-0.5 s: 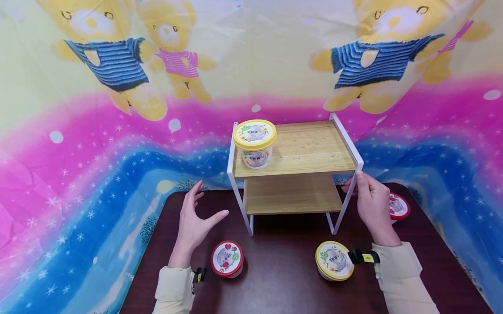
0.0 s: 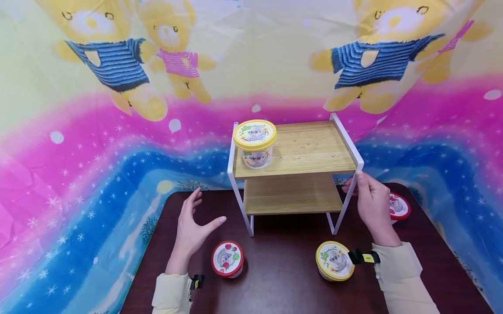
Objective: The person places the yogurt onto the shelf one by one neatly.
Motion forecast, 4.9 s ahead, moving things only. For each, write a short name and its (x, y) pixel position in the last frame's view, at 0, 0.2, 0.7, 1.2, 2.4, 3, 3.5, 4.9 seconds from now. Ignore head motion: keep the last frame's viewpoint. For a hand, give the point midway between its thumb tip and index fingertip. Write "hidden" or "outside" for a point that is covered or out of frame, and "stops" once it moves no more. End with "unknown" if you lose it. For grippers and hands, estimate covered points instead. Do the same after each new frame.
left hand: (213, 202) (214, 206) (218, 219) (221, 228) (231, 249) (233, 253) (235, 256) (233, 258)

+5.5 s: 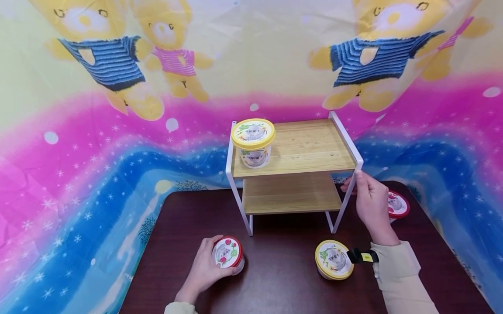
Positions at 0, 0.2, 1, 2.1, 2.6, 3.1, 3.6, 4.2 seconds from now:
yogurt cup with red lid: (228, 256) (230, 255) (235, 252) (242, 240) (243, 239) (246, 240) (249, 243) (251, 242)
left hand: (233, 254) (234, 253) (237, 247) (242, 236) (247, 236) (248, 241) (251, 241) (257, 238)

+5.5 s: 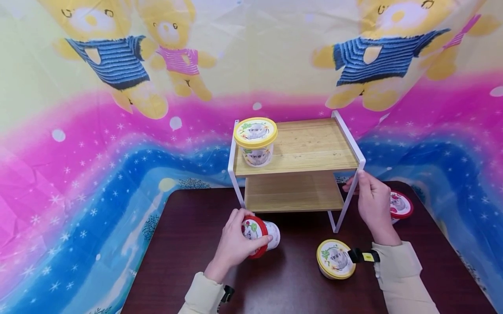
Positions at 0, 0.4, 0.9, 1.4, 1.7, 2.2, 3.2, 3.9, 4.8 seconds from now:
yogurt cup with red lid: (259, 236) (261, 233) (266, 227) (271, 220) (274, 215) (276, 203) (274, 191) (269, 192) (265, 191)
left hand: (265, 227) (267, 222) (272, 216) (275, 209) (279, 205) (282, 193) (282, 173) (278, 168) (279, 166)

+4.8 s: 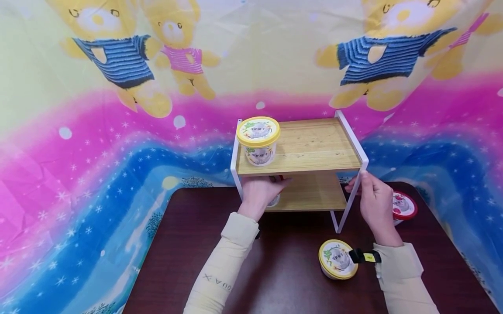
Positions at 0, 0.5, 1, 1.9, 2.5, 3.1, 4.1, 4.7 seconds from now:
left hand: (282, 165) (285, 174) (279, 180) (276, 193) (266, 192) (248, 186) (237, 168) (239, 169)

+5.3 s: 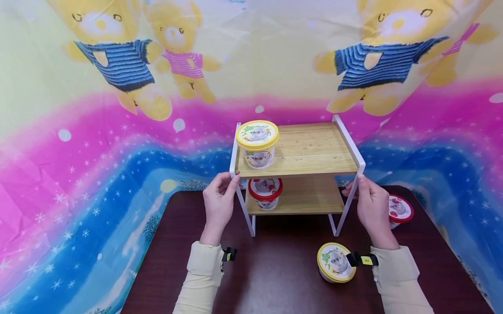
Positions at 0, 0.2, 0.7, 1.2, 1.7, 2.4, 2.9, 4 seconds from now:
right hand: (357, 181) (357, 181) (357, 181) (357, 180) (362, 177) (362, 180) (360, 187) (368, 207)

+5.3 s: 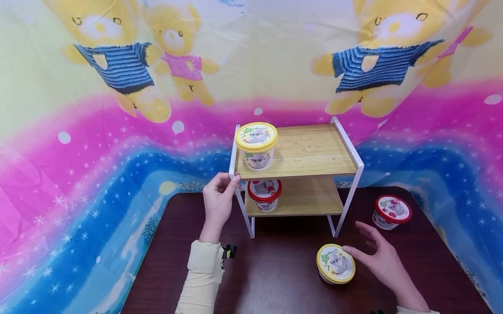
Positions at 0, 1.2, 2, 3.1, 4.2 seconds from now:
right hand: (355, 233) (340, 258) (338, 260) (337, 262) (339, 251)

